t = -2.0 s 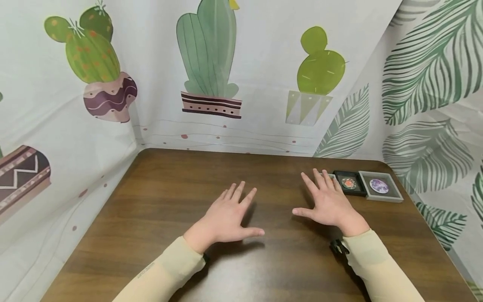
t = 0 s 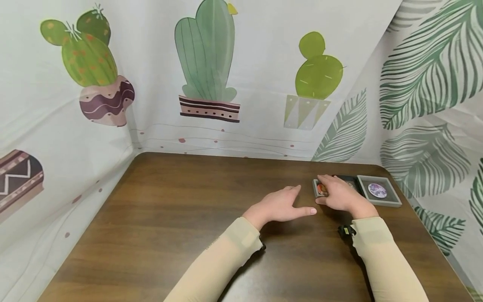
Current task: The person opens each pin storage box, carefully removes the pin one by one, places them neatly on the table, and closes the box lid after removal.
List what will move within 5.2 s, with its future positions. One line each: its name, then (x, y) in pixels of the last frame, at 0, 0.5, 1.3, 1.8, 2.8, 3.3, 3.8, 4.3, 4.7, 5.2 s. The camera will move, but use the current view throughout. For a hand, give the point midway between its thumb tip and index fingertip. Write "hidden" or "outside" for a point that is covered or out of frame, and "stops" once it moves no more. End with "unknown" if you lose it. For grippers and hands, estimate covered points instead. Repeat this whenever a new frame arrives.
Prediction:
small gray pin box: (324, 188) (320, 191) (305, 195) (294, 200) (266, 217) (257, 224) (254, 221) (254, 218) stops
round orange pin: (322, 189) (319, 191) (304, 195) (293, 200) (267, 217) (256, 224) (253, 221) (253, 218) stops
left hand: (301, 196) (301, 196) (300, 203) (285, 207) (255, 220) (243, 230) (240, 228) (239, 224) (239, 224) (242, 215)
right hand: (311, 186) (307, 189) (293, 194) (281, 198) (255, 215) (246, 223) (243, 221) (242, 218) (249, 218) (255, 218)

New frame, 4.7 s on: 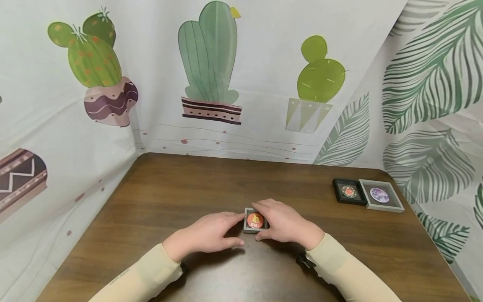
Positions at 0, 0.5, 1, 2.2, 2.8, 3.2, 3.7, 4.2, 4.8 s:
left hand: (239, 226) (242, 217) (245, 218) (242, 223) stops

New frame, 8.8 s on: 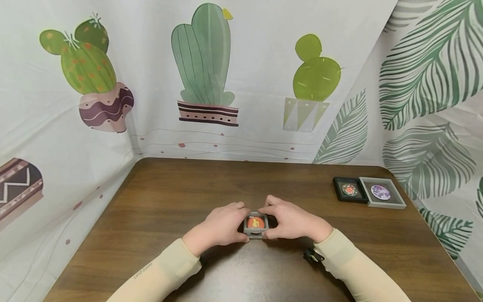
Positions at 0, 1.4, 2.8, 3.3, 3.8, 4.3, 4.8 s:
left hand: (244, 228) (243, 228) (245, 215) stops
right hand: (256, 222) (254, 216) (258, 210) (259, 207) (258, 203) (256, 206) (258, 211)

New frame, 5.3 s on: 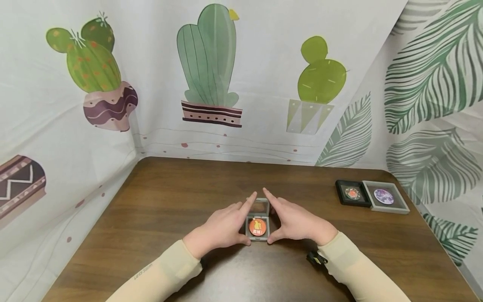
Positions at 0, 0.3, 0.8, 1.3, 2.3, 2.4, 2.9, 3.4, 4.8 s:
left hand: (248, 218) (247, 218) (246, 218) (249, 226) (251, 233) stops

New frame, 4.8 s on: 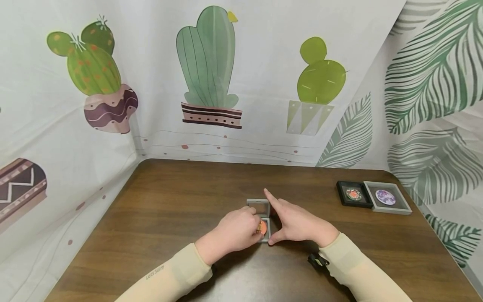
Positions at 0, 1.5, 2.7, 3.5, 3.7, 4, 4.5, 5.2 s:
round orange pin: (260, 227) (229, 215) (197, 194) (176, 188) (172, 187) (168, 186) (161, 186) (157, 185)
left hand: (251, 231) (219, 218) (191, 197) (172, 190) (168, 189) (164, 189) (158, 188) (154, 186)

